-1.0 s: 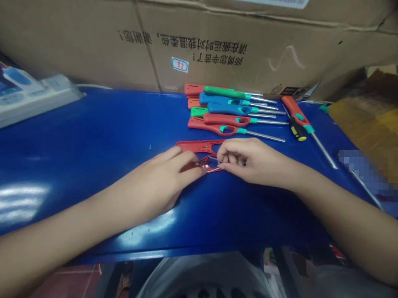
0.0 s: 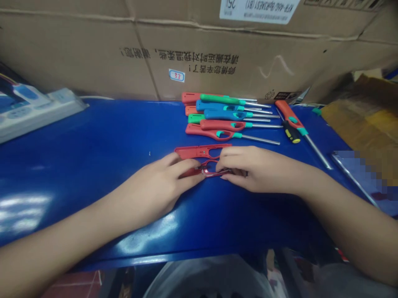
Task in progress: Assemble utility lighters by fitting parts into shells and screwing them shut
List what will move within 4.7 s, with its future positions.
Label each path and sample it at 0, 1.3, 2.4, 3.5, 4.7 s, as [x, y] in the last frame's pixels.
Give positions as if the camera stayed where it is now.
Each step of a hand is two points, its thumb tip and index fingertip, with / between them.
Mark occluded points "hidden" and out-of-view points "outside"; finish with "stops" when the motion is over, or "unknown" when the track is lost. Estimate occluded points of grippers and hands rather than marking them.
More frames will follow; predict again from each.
red lighter body with metal nozzle: [210, 170] [214, 170] [217, 170] [218, 170] [213, 172]
small green trigger piece: hidden hidden [243, 138] [234, 138] [213, 167]
left hand: [186, 184]/[208, 175] [178, 182]/[207, 175] [183, 182]/[215, 179] [183, 182]/[214, 171] [186, 183]/[218, 178]

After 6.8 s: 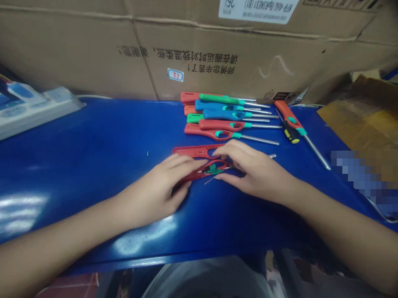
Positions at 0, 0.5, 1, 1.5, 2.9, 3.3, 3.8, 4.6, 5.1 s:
red lighter body with metal nozzle: [213, 170] [211, 173] [211, 173] [210, 171] [210, 176] [212, 173] [213, 176] [215, 175] [206, 179]
small green trigger piece: [213, 170] [210, 175] [208, 175] [206, 171] [206, 175] [208, 171] stops
small metal and white plastic igniter: hidden hidden hidden hidden hidden hidden hidden [289, 95] [201, 169]
left hand: [190, 181]/[210, 163] [202, 181]/[206, 174] [200, 177]/[200, 179] [197, 174]/[203, 169] [196, 183]/[201, 172] [192, 188]/[199, 173] [185, 183]/[202, 174] [192, 182]/[205, 175] [205, 183]/[211, 173]
right hand: [219, 175]/[213, 160] [215, 177]/[210, 168] [232, 178]/[228, 172] [230, 169]/[235, 174] [228, 178]/[231, 178] [226, 173]/[233, 175] [285, 103]/[283, 104] [289, 102]/[289, 101] [203, 178]/[201, 164]

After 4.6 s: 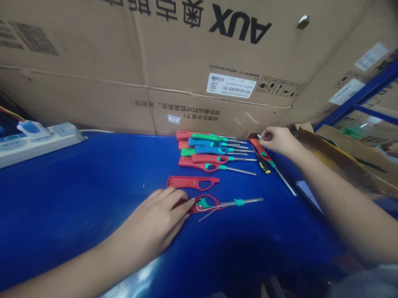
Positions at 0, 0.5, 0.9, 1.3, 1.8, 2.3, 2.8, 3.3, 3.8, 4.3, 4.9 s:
small metal and white plastic igniter: [259, 137] [196, 200] [191, 195] [192, 196] [191, 197] [190, 200] [190, 202] [192, 203] [192, 204] stops
left hand: [186, 212]/[198, 205] [200, 213]/[204, 203] [195, 206]/[197, 197] [196, 209]/[194, 194] [194, 203]/[190, 204] [193, 204]/[189, 207] [192, 206]/[188, 208] [194, 208]/[189, 209] [192, 209]/[190, 208] [192, 210]/[193, 212] [195, 209]/[197, 209]
right hand: [260, 142]/[260, 141] [198, 209]/[196, 195] [208, 219]/[205, 213] [212, 214]/[209, 219] [203, 213]/[206, 213] [203, 206]/[207, 210] [203, 207]/[204, 211] [204, 207]/[204, 211] [203, 206]/[205, 210] stops

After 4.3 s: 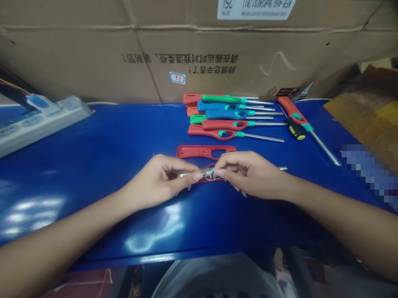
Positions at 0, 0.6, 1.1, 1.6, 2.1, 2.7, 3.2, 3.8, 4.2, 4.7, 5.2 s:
small metal and white plastic igniter: [204, 174] [206, 174] [205, 171] [206, 171] [206, 169] [207, 170] [207, 168] [204, 171] [196, 182] stops
left hand: [203, 179]/[204, 180] [205, 178]/[209, 178] [205, 173]/[206, 175] [207, 175]/[207, 180] [206, 173]/[207, 176] [207, 175]/[207, 180] [205, 172]/[208, 176] [199, 175]/[206, 175] [198, 183]/[190, 180] [192, 182]/[196, 183] [190, 183]/[192, 183]
right hand: [216, 173]/[218, 179] [216, 173]/[218, 179] [214, 169]/[215, 172] [214, 170]/[215, 174] [213, 167]/[216, 169] [214, 168]/[216, 172] [214, 165]/[217, 169] [214, 169]/[217, 174] [216, 169]/[213, 170] [220, 175]/[209, 174] [216, 192]/[199, 177]

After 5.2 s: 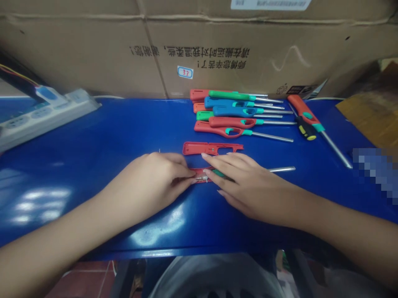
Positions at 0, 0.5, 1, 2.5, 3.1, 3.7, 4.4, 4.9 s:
red lighter body with metal nozzle: [215, 175] [210, 177] [217, 177] [219, 174] [219, 174] [225, 170] [224, 172] [222, 172]
red lighter shell half: [210, 148] [210, 148] [210, 148] [210, 148] [210, 148] [217, 143] [210, 159] [210, 167]
left hand: [196, 180]/[197, 180] [197, 180]/[196, 184] [198, 183]/[197, 181] [205, 185]/[221, 181] [204, 183]/[222, 180] [208, 175]/[216, 167] [202, 173]/[205, 155] [202, 178]/[201, 168]
right hand: [222, 191]/[205, 174] [220, 197]/[204, 177] [230, 180]/[215, 170] [230, 178]/[232, 182] [229, 176]/[231, 179] [240, 150]/[239, 151] [234, 155]/[230, 149] [224, 175]/[218, 162]

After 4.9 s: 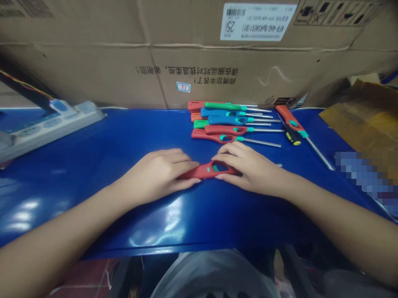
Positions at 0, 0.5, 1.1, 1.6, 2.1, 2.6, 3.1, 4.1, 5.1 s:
red lighter body with metal nozzle: [216, 175] [216, 173] [216, 174] [215, 172] [216, 166] [212, 179] [215, 174] [216, 159] [211, 171]
red lighter shell half: [206, 171] [206, 171] [206, 172] [208, 167] [208, 164] [204, 177] [204, 171] [202, 161] [198, 172]
left hand: [198, 180]/[197, 171] [198, 180]/[197, 171] [199, 180]/[197, 172] [200, 175]/[201, 168] [202, 173]/[198, 171] [204, 188]/[202, 178] [199, 184]/[202, 170] [196, 172]/[197, 165] [199, 181]/[194, 184]
right hand: [218, 177]/[213, 165] [219, 177]/[215, 166] [220, 178]/[215, 167] [220, 174]/[220, 168] [220, 168]/[224, 164] [218, 188]/[218, 177] [223, 180]/[223, 171] [235, 156]/[234, 154] [230, 167]/[227, 168]

